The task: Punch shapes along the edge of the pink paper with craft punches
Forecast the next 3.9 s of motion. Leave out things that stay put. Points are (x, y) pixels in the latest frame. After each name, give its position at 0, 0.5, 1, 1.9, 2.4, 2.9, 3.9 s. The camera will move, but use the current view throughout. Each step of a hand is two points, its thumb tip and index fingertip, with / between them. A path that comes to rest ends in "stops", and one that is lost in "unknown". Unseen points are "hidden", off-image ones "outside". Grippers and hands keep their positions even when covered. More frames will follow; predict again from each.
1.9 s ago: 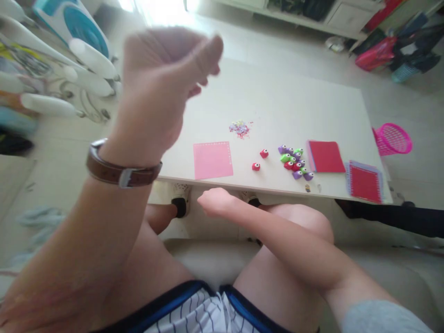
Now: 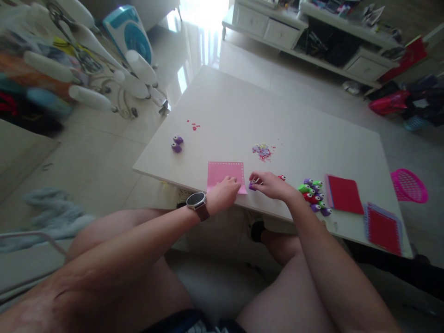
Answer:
left hand: (233, 191)/(236, 195) (234, 192)/(237, 193) (234, 191)/(237, 192) (234, 191)/(240, 187) (233, 193)/(239, 191) (234, 195)/(241, 190) (234, 195)/(241, 187)

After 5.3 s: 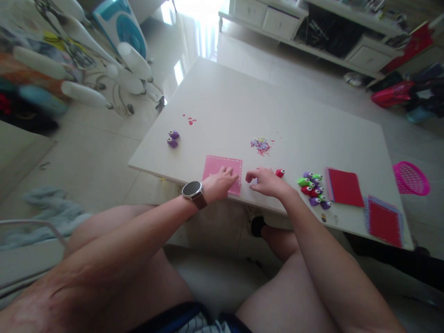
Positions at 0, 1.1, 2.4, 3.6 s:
pink paper sheet: (223, 174) (221, 174) (226, 173) (232, 173)
left hand: (225, 185)/(235, 182) (227, 192)/(232, 183) (229, 193)/(236, 183) (197, 152)/(204, 151)
right hand: (253, 186)/(247, 184) (260, 177)/(250, 171) (264, 183)/(260, 180) (211, 195)/(209, 194)

